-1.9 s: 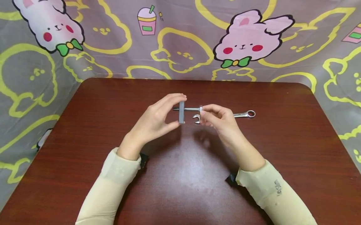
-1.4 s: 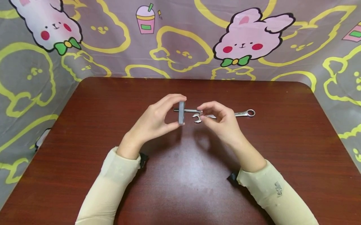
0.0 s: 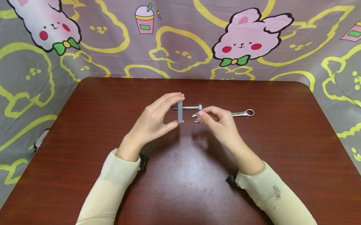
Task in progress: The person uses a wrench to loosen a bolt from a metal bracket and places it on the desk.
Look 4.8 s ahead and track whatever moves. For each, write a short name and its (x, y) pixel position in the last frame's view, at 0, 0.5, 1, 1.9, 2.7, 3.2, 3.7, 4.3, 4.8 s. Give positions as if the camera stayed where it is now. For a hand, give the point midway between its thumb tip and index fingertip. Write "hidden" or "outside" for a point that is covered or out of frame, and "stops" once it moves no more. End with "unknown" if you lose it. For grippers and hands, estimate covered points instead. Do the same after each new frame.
right hand: (199, 115) (198, 112) (197, 110) (204, 108) (199, 110) (199, 111) (202, 111) (202, 109) (201, 106)

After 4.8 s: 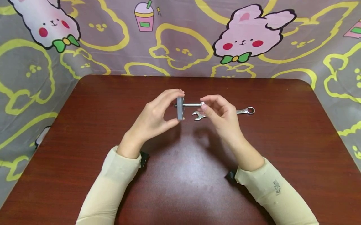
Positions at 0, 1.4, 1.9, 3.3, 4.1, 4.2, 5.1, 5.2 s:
right hand: (201, 104) (209, 101) (202, 110) (210, 102) (203, 107) (203, 107) (207, 105) (209, 104)

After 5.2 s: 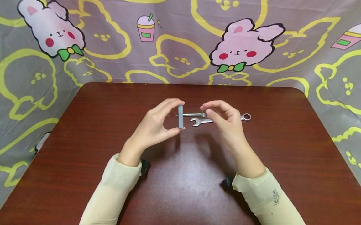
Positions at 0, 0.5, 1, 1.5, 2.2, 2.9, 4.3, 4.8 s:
right hand: (205, 109) (203, 114) (202, 114) (200, 113) (199, 114) (202, 116) (199, 117) (198, 117)

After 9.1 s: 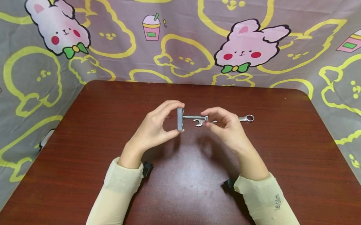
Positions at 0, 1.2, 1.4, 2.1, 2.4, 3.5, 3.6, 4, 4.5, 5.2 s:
right hand: (204, 120) (205, 119) (206, 118) (209, 112) (205, 117) (203, 115) (203, 115) (202, 116) stops

